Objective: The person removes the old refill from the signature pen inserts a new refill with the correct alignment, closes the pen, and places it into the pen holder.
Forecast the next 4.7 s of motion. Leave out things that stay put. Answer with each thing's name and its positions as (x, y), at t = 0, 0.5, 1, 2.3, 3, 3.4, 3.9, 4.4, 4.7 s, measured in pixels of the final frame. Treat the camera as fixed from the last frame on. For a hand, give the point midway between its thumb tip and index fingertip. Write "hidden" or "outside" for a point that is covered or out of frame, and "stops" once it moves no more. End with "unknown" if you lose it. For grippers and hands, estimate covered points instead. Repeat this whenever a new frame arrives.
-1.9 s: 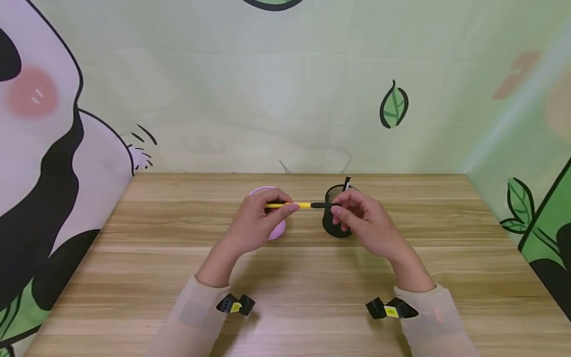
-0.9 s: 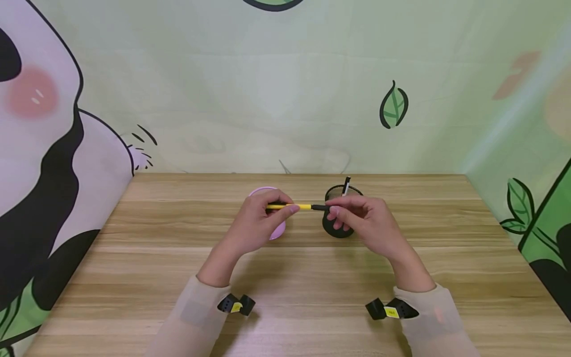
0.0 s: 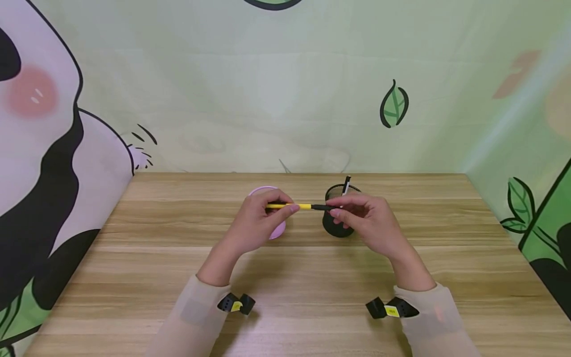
yellow pen barrel: (287, 206) (287, 206) (288, 208) (286, 221) stops
black pen front section: (326, 207) (326, 209) (327, 211) (320, 218) (320, 219) (320, 219) (321, 219) (324, 216) (326, 215)
left hand: (294, 207) (293, 207) (296, 211) (302, 220) (302, 220) (300, 220) stops
right hand: (323, 208) (324, 209) (323, 212) (316, 217) (317, 218) (318, 218) (318, 218) (321, 215) (322, 214)

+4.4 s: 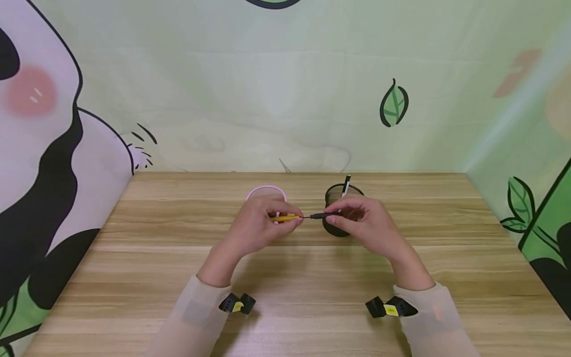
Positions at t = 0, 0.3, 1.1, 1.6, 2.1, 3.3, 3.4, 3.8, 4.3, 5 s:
yellow pen barrel: (283, 218) (282, 219) (278, 216) (276, 215) (274, 215) (270, 212) stops
black pen front section: (324, 215) (326, 215) (330, 213) (333, 211) (335, 209) (341, 206) (341, 206) (341, 207) (341, 208) (340, 214)
left hand: (297, 218) (297, 218) (292, 216) (290, 215) (288, 214) stops
right hand: (321, 215) (322, 214) (326, 211) (328, 210) (330, 209) (336, 205) (336, 205) (336, 206) (335, 207) (333, 214)

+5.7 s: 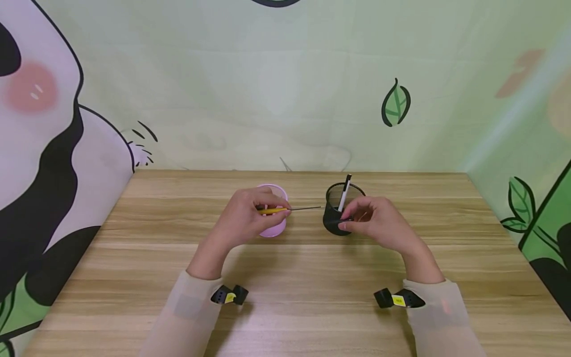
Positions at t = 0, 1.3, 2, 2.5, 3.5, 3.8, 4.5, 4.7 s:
black pen front section: (340, 221) (335, 236) (333, 241) (332, 243) (333, 244) (333, 245) (333, 250) (333, 250)
right hand: (335, 220) (333, 234) (331, 239) (330, 240) (328, 241) (328, 243) stops

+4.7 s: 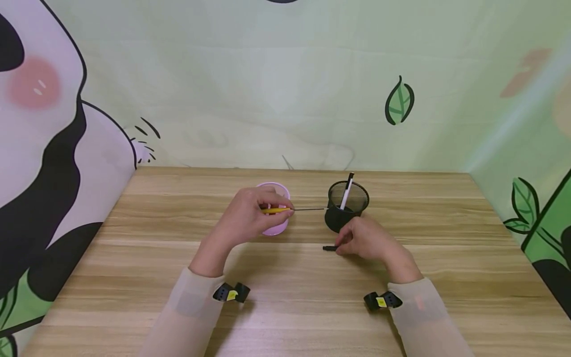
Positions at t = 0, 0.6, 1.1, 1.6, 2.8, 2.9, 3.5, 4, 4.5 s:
right hand: (329, 245) (329, 244) (329, 243) (326, 239) (317, 216) stops

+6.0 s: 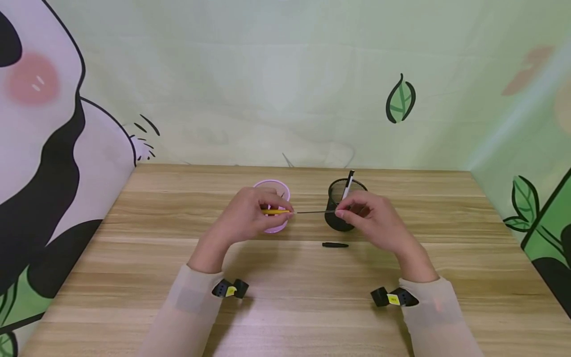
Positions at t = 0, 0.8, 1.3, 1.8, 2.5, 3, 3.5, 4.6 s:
thin pen refill: (315, 212) (316, 212) (316, 213) (315, 212) (311, 219) (311, 221) (311, 226) (311, 235)
right hand: (331, 212) (332, 212) (332, 213) (331, 213) (328, 218) (328, 220) (327, 222) (326, 229)

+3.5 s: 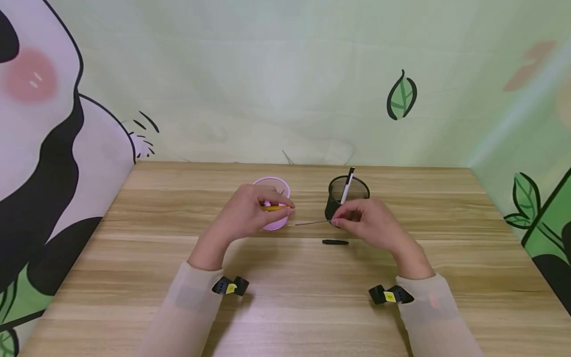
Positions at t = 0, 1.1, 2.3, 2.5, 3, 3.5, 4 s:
thin pen refill: (311, 223) (312, 232) (313, 249) stops
right hand: (327, 220) (326, 227) (326, 244) (325, 246) stops

